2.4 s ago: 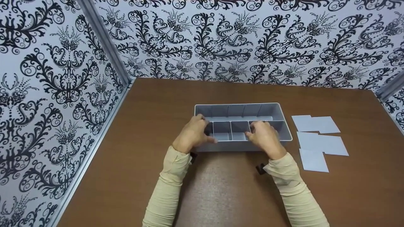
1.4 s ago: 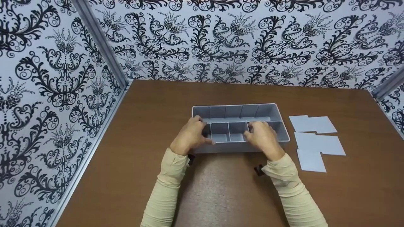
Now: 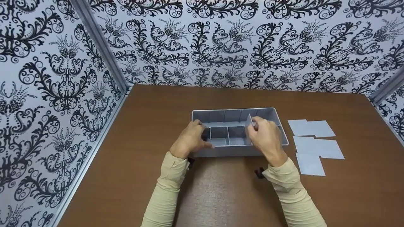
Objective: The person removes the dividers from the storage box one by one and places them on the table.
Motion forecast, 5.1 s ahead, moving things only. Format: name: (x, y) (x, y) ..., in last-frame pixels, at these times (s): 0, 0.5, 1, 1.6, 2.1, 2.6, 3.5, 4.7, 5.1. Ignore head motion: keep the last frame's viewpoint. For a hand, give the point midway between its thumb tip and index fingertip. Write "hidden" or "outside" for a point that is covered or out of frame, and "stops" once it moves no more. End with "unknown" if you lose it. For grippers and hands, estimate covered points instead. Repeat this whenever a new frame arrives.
small gray square divider: (249, 125) (251, 125) (271, 128) (322, 142) (340, 162) (339, 168) (337, 170) stops
right hand: (252, 124) (256, 121) (280, 123) (333, 140) (351, 163) (349, 170) (349, 173) (258, 141) (239, 140)

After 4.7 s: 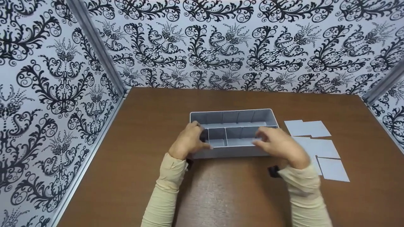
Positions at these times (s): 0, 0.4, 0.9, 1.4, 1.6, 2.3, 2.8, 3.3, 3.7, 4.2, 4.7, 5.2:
small gray square divider: (226, 137) (226, 137) (226, 137) (226, 136) (226, 136) (226, 135) (226, 135) (226, 130) stops
right hand: (255, 142) (237, 140) (231, 142) (228, 143) (227, 143) (227, 143) (228, 142) (229, 137) (229, 136) (230, 135) (231, 134) (234, 131)

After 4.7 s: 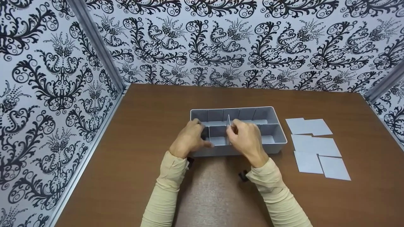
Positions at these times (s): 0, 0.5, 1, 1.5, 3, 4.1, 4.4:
small gray square divider: (229, 125) (229, 127) (235, 128) (271, 142) (311, 184) stops
right hand: (233, 132) (236, 129) (244, 130) (282, 143) (328, 190) (271, 147) (243, 140)

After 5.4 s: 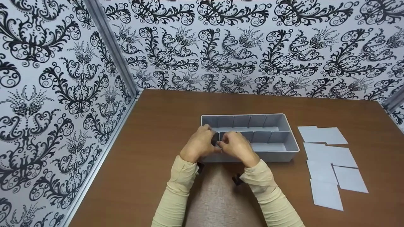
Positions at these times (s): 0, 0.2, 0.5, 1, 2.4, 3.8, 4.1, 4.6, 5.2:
small gray square divider: (220, 139) (219, 139) (220, 139) (219, 138) (219, 133) (232, 134) (249, 135) (279, 144) (330, 168)
right hand: (222, 147) (221, 147) (221, 147) (223, 146) (223, 139) (238, 133) (256, 135) (290, 145) (341, 168)

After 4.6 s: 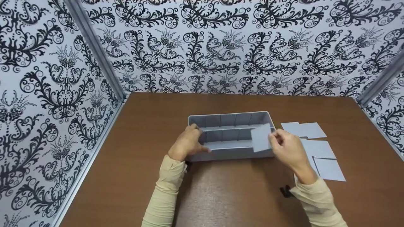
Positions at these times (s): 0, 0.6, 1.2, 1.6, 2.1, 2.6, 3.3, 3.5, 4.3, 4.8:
small gray square divider: (261, 138) (308, 157) (342, 190) (338, 194) stops
right hand: (273, 140) (320, 158) (355, 191) (351, 199) (349, 198) unknown

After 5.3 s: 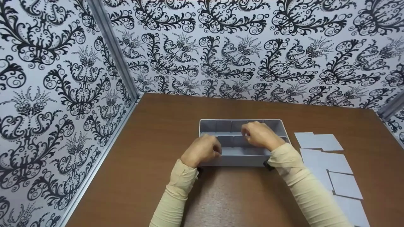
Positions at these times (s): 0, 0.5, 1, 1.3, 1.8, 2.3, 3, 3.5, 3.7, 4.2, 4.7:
long gray slotted divider: (242, 140) (241, 140) (242, 139) (243, 139) (243, 135) (245, 132) (250, 125) (260, 126) (263, 131) (269, 146) (267, 160)
left hand: (220, 157) (219, 155) (218, 155) (218, 154) (218, 154) (221, 154) (221, 153) (222, 151) (221, 149) (219, 148) (223, 149)
right hand: (247, 138) (248, 138) (248, 137) (248, 137) (249, 134) (252, 130) (264, 126) (267, 127) (270, 132) (276, 148) (271, 160)

